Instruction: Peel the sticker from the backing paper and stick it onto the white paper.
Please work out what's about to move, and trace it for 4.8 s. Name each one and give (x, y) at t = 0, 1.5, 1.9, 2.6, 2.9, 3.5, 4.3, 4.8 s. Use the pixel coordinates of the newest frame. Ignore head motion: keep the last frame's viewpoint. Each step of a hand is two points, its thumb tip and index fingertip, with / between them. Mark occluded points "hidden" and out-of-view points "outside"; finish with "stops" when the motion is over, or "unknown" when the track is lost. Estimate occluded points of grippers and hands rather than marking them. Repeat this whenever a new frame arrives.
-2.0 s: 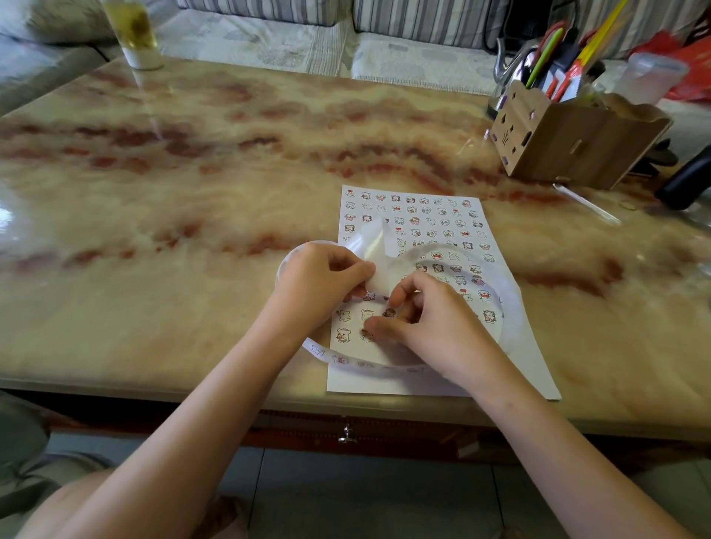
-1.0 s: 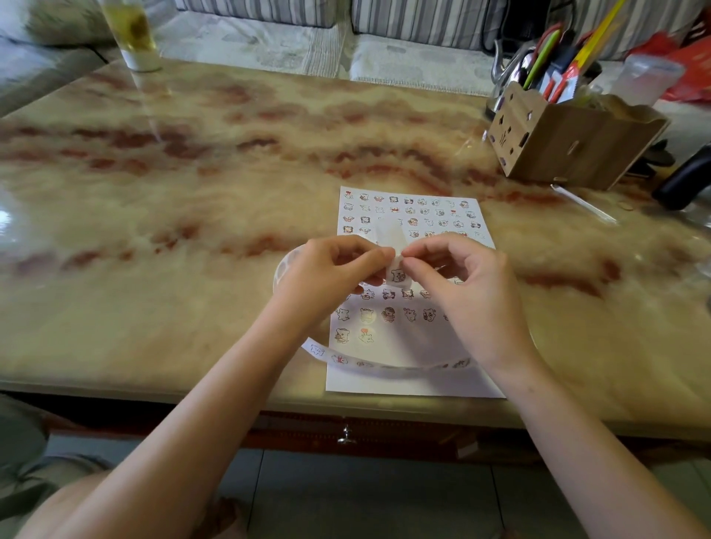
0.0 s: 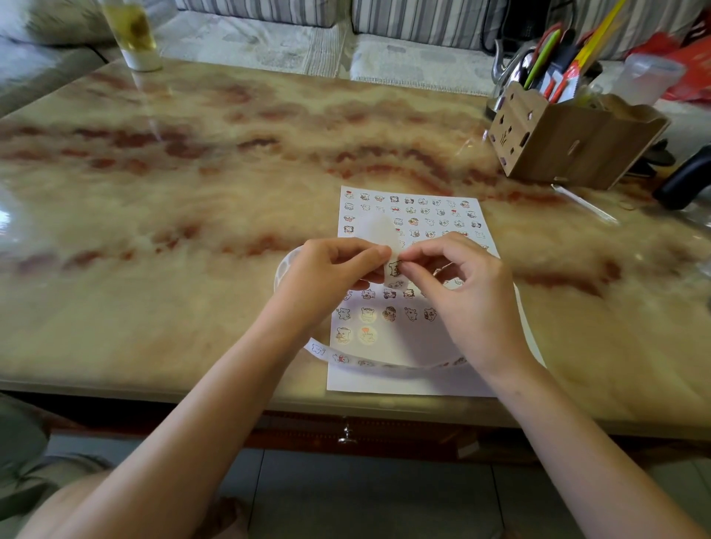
white sticker backing strip: (390, 244) (381, 261) (380, 261) (381, 263) (384, 258) (394, 247) stops
round cartoon sticker: (394, 268) (391, 335) stops
left hand: (384, 248)/(392, 257) (380, 265)/(377, 281) (374, 267)/(372, 289) (375, 268)/(377, 288) (381, 255)/(377, 277) (377, 228)/(387, 253) (392, 252)/(398, 262) (389, 261)/(393, 271)
right hand: (400, 265)/(400, 258) (394, 328)/(393, 333) (390, 327)/(392, 328) (382, 324)/(398, 315) (393, 305)/(398, 303) (402, 267)/(403, 257) (404, 266)/(406, 261) (402, 272)/(406, 273)

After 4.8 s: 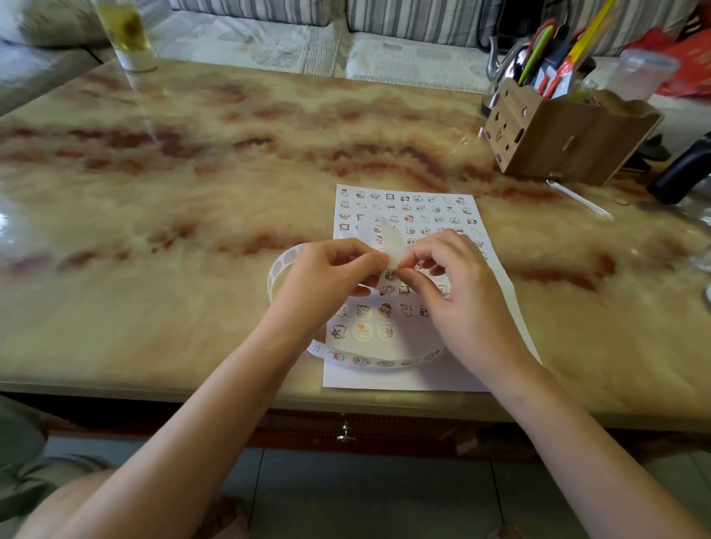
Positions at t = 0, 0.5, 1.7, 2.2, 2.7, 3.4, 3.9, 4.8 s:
white sticker backing strip: (391, 249) (383, 256) (384, 262) (384, 262) (383, 262) (397, 251) stops
round cartoon sticker: (390, 275) (404, 307) (410, 332) stops
left hand: (384, 258)/(388, 268) (378, 265)/(376, 283) (373, 269)/(373, 288) (374, 270)/(374, 288) (375, 269)/(374, 287) (379, 236)/(388, 250) (398, 251)/(401, 263) (402, 260)/(405, 275)
right hand: (397, 269)/(401, 269) (403, 301)/(407, 306) (410, 325)/(413, 331) (405, 327)/(410, 326) (406, 324)/(417, 312) (410, 267)/(414, 257) (414, 265)/(413, 257) (416, 274)/(419, 273)

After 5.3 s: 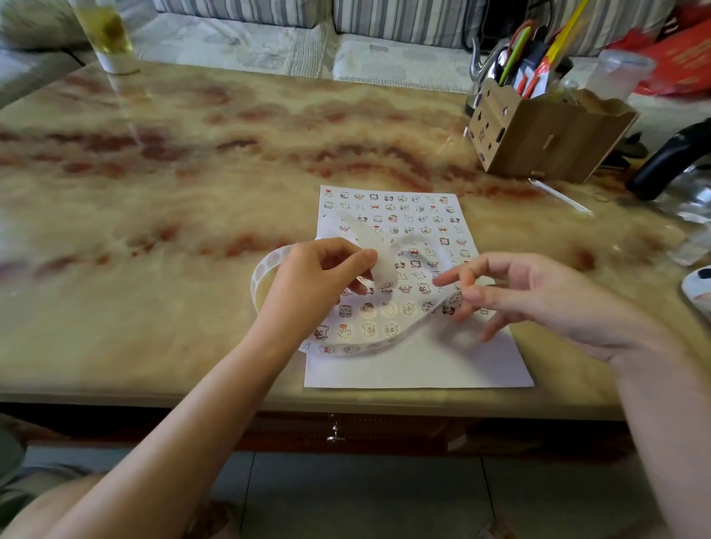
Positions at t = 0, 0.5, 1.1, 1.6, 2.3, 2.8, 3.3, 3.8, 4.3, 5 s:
white sticker backing strip: (381, 258) (373, 246) (365, 244) (370, 248) (369, 248) (370, 249) (371, 249) (369, 244) (357, 235) (373, 240)
round cartoon sticker: (458, 291) (400, 253) (414, 312) (413, 325) stops
left hand: (371, 250)/(373, 269) (355, 237)/(362, 255) (359, 247)/(362, 263) (364, 251)/(367, 268) (364, 251)/(367, 268) (365, 252)/(367, 267) (365, 252)/(368, 270) (360, 244)/(365, 263) (349, 228)/(356, 244) (360, 233)/(369, 251)
right hand: (460, 298)/(456, 301) (408, 250)/(406, 250) (414, 307)/(415, 309) (414, 321)/(416, 320) (408, 323)/(414, 325) (408, 321)/(415, 324) (403, 323)/(417, 323) (409, 319)/(424, 311) (379, 276)/(357, 247) (382, 253)/(383, 250)

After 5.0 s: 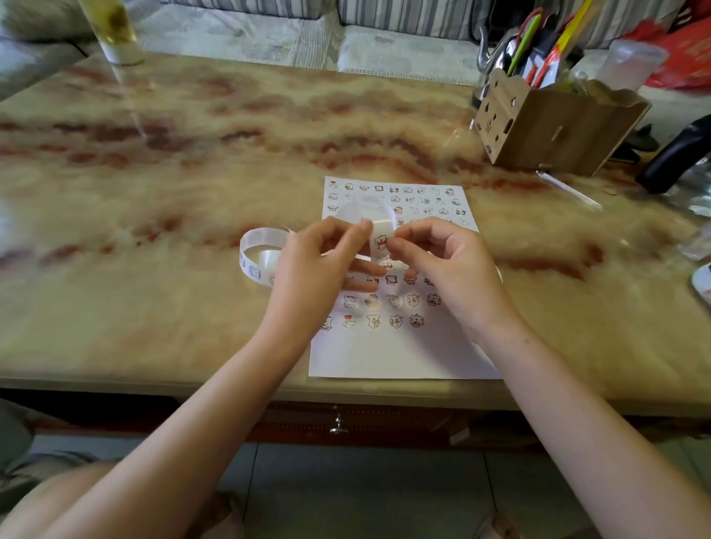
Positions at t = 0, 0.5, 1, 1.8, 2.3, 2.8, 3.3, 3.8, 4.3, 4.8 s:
white sticker backing strip: (379, 230) (374, 233) (375, 235) (380, 248) (380, 250) (383, 252) (383, 254) (383, 255) (382, 255) (392, 245)
round cartoon sticker: (381, 242) (383, 249) (384, 254) (387, 269) (443, 292) (439, 318) stops
left hand: (366, 222)/(375, 241) (380, 244)/(382, 252) (382, 248)/(384, 252) (375, 251)/(384, 264) (371, 248)/(379, 260) (375, 253)/(383, 268) (375, 253)/(383, 269) (374, 256)/(380, 273) (374, 256)/(381, 273) (379, 238)/(390, 251)
right hand: (388, 243)/(388, 240) (390, 245)/(386, 239) (391, 251)/(389, 245) (394, 266)/(397, 265) (442, 289)/(446, 284) (436, 311)/(439, 312) (434, 315)/(436, 315) (428, 311)/(440, 313) (425, 317)/(444, 306) (429, 263)/(427, 254)

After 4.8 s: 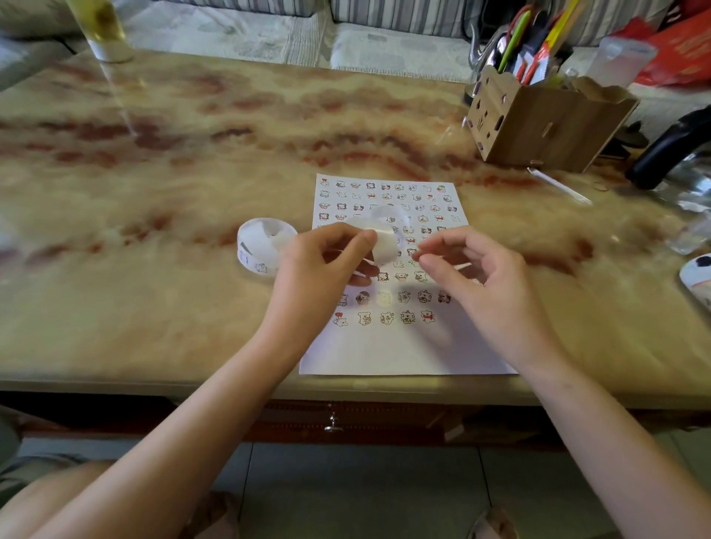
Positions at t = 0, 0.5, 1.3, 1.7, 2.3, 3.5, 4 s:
white sticker backing strip: (382, 242) (389, 247) (390, 246) (386, 252) (379, 254) stops
round cartoon sticker: hidden (393, 268) (393, 270) (405, 273) (451, 313) stops
left hand: (369, 235)/(380, 248) (373, 233)/(382, 257) (386, 258)/(390, 265) (376, 255)/(378, 267) (372, 263)/(375, 277) (372, 269)/(375, 281) (372, 269)/(374, 281)
right hand: (419, 259)/(417, 251) (397, 266)/(398, 257) (401, 266)/(400, 262) (410, 275)/(411, 273) (449, 304)/(451, 308) (436, 313)/(446, 311) (439, 316)/(453, 302)

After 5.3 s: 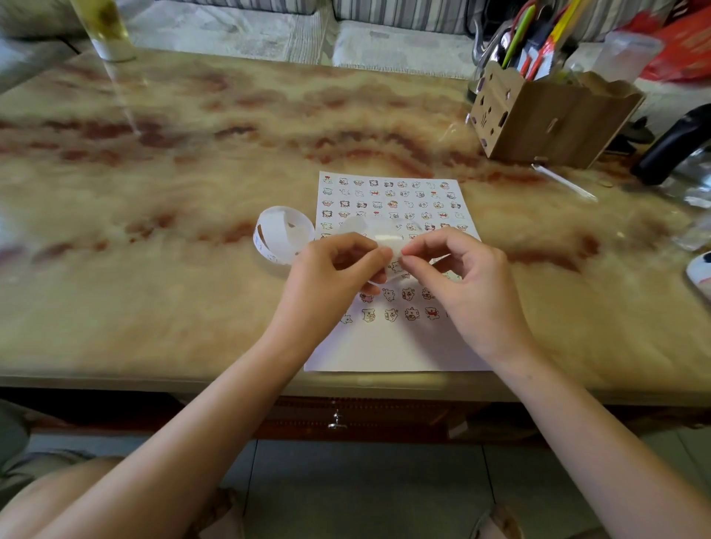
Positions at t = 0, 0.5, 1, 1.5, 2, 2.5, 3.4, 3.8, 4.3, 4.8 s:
round cartoon sticker: (396, 266) (396, 266) (406, 273) (475, 299) (473, 311) (474, 312) (471, 311) (470, 310) hidden hidden
left hand: (386, 252)/(390, 261) (386, 251)/(393, 261) (378, 250)/(382, 264) (380, 261)/(383, 278) (381, 262)/(382, 282) (380, 262)/(380, 281) (379, 264)/(379, 282) (371, 237)/(377, 252) (378, 237)/(386, 259) (389, 255)/(396, 265)
right hand: (402, 260)/(403, 252) (402, 261)/(401, 255) (410, 267)/(412, 270) (474, 295)/(474, 297) (471, 305)/(472, 306) (470, 307)/(471, 308) (468, 312)/(481, 298) (427, 269)/(430, 260) (403, 266)/(403, 258) (407, 270)/(406, 263)

